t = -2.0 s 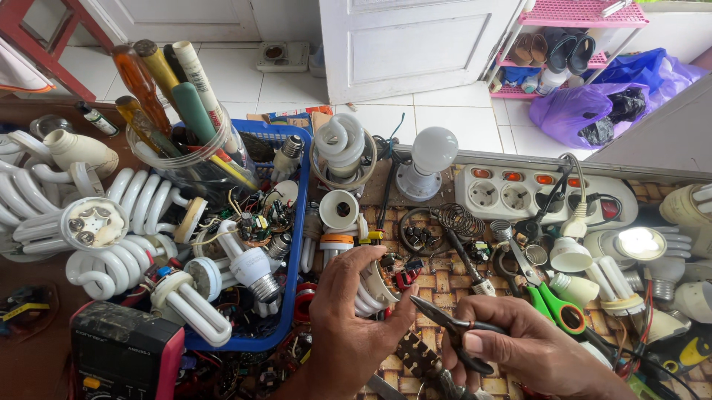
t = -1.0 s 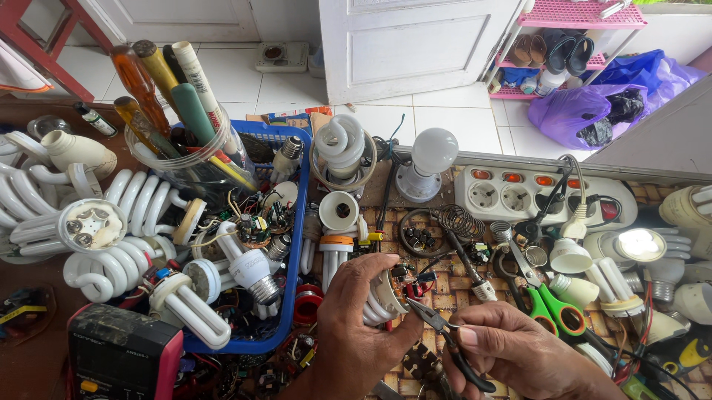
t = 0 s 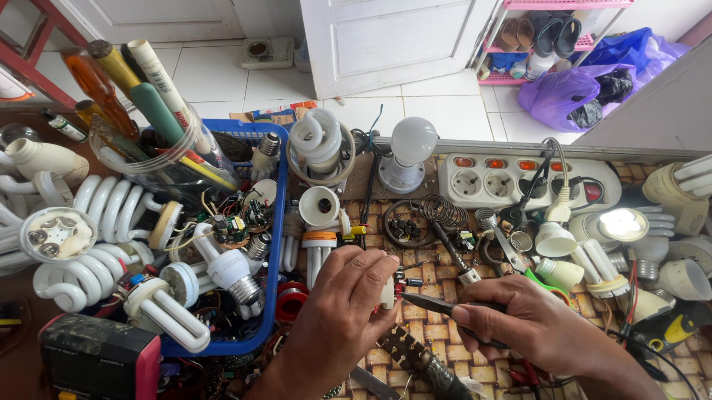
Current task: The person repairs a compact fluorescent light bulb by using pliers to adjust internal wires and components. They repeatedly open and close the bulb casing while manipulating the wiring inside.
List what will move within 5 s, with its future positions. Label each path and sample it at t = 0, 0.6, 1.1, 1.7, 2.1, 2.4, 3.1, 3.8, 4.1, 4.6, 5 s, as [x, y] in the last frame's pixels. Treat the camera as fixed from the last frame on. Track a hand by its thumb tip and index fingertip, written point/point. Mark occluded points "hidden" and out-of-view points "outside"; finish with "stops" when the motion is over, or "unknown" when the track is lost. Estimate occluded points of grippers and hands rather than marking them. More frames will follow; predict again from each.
white spiral CFL bulb with exposed circuit board: [386, 291] [388, 287] [375, 282] [366, 279] [367, 284] [366, 287] [368, 286] [377, 288] [363, 277] [372, 293] [398, 330]
black-handled needle-nose pliers: [454, 310] [453, 307] [439, 296] [434, 299] [440, 314] [433, 314] [431, 315] [445, 315] [482, 283] [437, 305] [459, 348]
left hand: [402, 298]/[397, 257] [391, 298]/[394, 254] [395, 289]/[381, 253] [392, 274]/[365, 244] [390, 275]/[365, 250] [391, 280]/[369, 251] [394, 283]/[367, 251] [405, 291]/[381, 255] [397, 284]/[375, 246] [364, 290]/[385, 256] [397, 316]/[433, 310]
right hand: [454, 310]/[474, 349] [444, 316]/[491, 329] [448, 304]/[464, 309] [436, 310]/[452, 315] [439, 325]/[429, 348] [433, 326]/[416, 344] [430, 328]/[455, 342] [437, 325]/[459, 363] [481, 296]/[458, 309] [424, 312]/[445, 316] [468, 347]/[443, 273]

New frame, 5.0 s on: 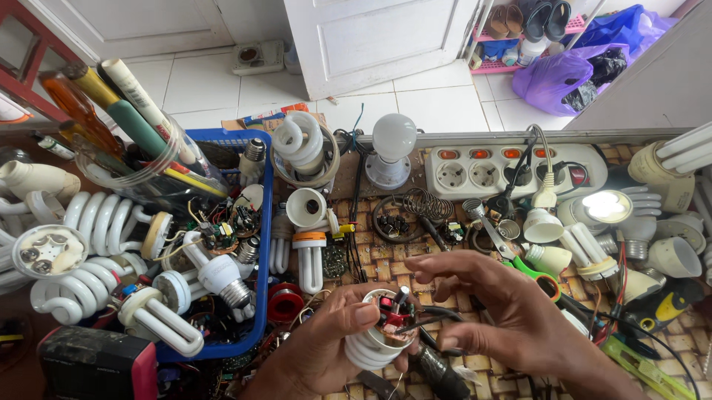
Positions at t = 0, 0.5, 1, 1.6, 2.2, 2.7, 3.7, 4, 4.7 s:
white spiral CFL bulb with exposed circuit board: [380, 328] [395, 328] [392, 305] [390, 310] [385, 309] [384, 313] [377, 315] [377, 312] [346, 289]
black-handled needle-nose pliers: [438, 314] [438, 314] [438, 314] [438, 314] [438, 314] [438, 314] [423, 325] [419, 315] [450, 289]
left hand: [376, 314]/[416, 305] [385, 293]/[416, 301] [422, 331]/[404, 270] [426, 329]/[399, 273] [412, 323]/[397, 273] [408, 330]/[399, 278] [387, 332]/[394, 281] [392, 332]/[397, 282] [367, 294]/[347, 249]
right hand: [444, 341]/[421, 269] [426, 345]/[409, 294] [434, 311]/[416, 283] [424, 308]/[413, 293] [425, 310]/[415, 299] [421, 315]/[413, 305] [421, 320]/[430, 316] [425, 329]/[437, 325] [442, 306]/[453, 301]

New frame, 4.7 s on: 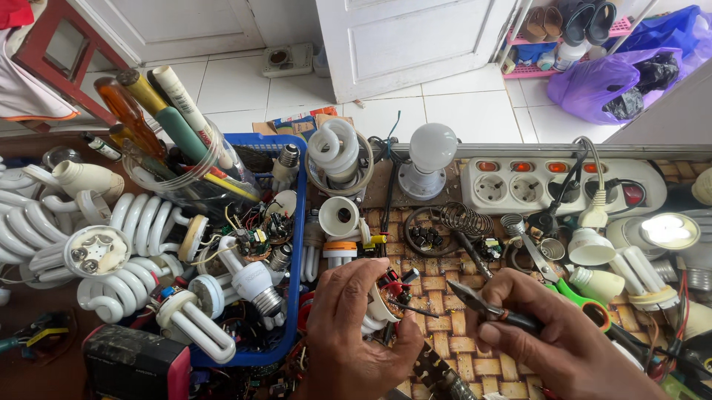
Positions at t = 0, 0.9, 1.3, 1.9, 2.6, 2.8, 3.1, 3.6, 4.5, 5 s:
white spiral CFL bulb with exposed circuit board: [382, 304] [413, 313] [422, 319] [385, 299] [387, 299] [390, 301] [392, 301] [384, 296] [432, 329] [441, 334]
black-handled needle-nose pliers: [493, 311] [503, 319] [500, 281] [455, 304] [454, 302] [453, 306] [455, 310] [459, 320] [505, 322] hidden
left hand: [403, 310]/[385, 263] [433, 317]/[416, 278] [442, 330]/[427, 284] [409, 305]/[385, 265] [410, 305]/[388, 264] [412, 309]/[395, 267] [413, 307]/[396, 267] [409, 304]/[390, 261] [451, 345]/[445, 291] [456, 344]/[454, 302]
right hand: [481, 327]/[492, 322] [472, 318]/[505, 318] [472, 287]/[501, 291] [449, 318]/[458, 306] [449, 317]/[453, 303] [446, 320]/[454, 310] [449, 319]/[470, 325] [450, 336]/[466, 333] [463, 340]/[467, 330] [458, 340]/[462, 322]

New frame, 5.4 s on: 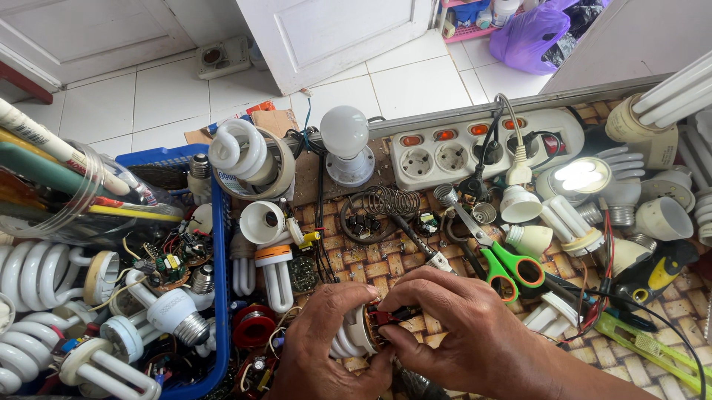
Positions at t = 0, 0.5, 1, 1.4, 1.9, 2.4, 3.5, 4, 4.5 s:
left hand: [383, 335]/[375, 292] [392, 327]/[372, 290] [392, 330]/[369, 290] [393, 344]/[369, 295] [386, 325]/[369, 295] [380, 328]/[361, 291] [379, 317]/[358, 286] [388, 324]/[365, 292] [381, 316]/[362, 290]
right hand: [381, 321]/[383, 314] [380, 324]/[384, 314] [387, 329]/[385, 311] [383, 337]/[384, 313] [382, 333]/[378, 309] [378, 345]/[375, 325] [384, 344]/[369, 329] [377, 319]/[375, 311] [391, 333]/[378, 314]

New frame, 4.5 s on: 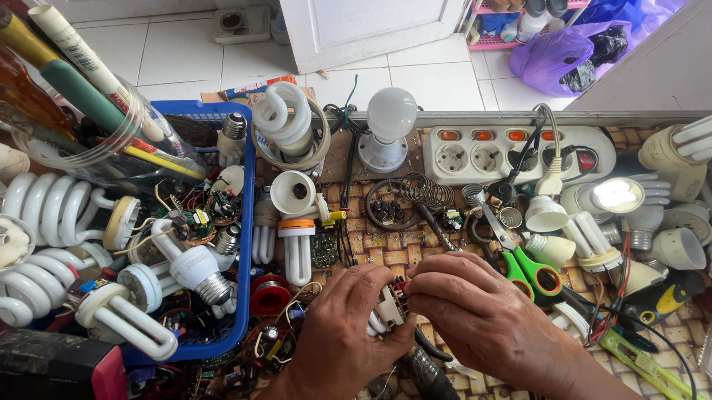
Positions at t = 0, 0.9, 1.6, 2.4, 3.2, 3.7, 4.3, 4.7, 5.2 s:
white spiral CFL bulb with exposed circuit board: [387, 307] [386, 310] [382, 305] [371, 298] [378, 302] [373, 301] [374, 297] [372, 298] [358, 281]
left hand: [408, 303]/[394, 275] [406, 314]/[396, 277] [402, 311]/[390, 270] [401, 304]/[381, 264] [404, 304]/[386, 270] [402, 302]/[380, 268] [397, 300]/[375, 263] [400, 302]/[377, 265] [384, 281]/[358, 252]
right hand: [423, 320]/[409, 300] [405, 304]/[407, 299] [409, 318]/[403, 305] [398, 329]/[407, 315] [412, 305]/[410, 304] [408, 324]/[406, 299] [402, 314]/[397, 301] [405, 305]/[406, 288] [420, 315]/[412, 300]

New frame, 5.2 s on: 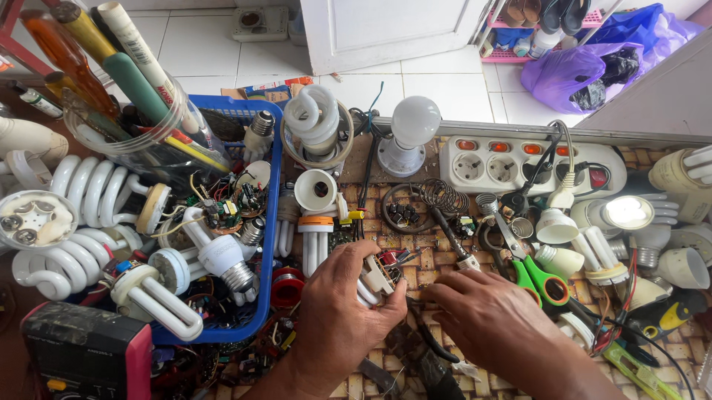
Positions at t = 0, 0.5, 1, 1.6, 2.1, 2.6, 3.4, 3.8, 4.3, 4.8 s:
white spiral CFL bulb with exposed circuit board: [375, 278] [360, 273] [356, 268] [361, 270] [363, 271] [368, 273] stops
black-handled needle-nose pliers: [426, 326] [441, 328] [429, 289] [417, 275] [419, 277] [425, 280] [430, 281] [432, 283] stops
left hand: [400, 280]/[377, 249] [391, 276]/[366, 242] [382, 268]/[354, 240] [387, 274]/[362, 241] [390, 276]/[365, 242] [394, 276]/[369, 243] [387, 277]/[369, 244] [384, 276]/[368, 244] [388, 274]/[370, 245] [390, 278]/[371, 245]
right hand: [429, 315]/[421, 300] [438, 333]/[464, 336] [434, 302]/[455, 299] [426, 292]/[437, 281] [427, 292]/[449, 293] [431, 291]/[455, 297] [431, 292]/[448, 294] [426, 295]/[450, 299] [432, 291]/[458, 300] [433, 292]/[459, 302]

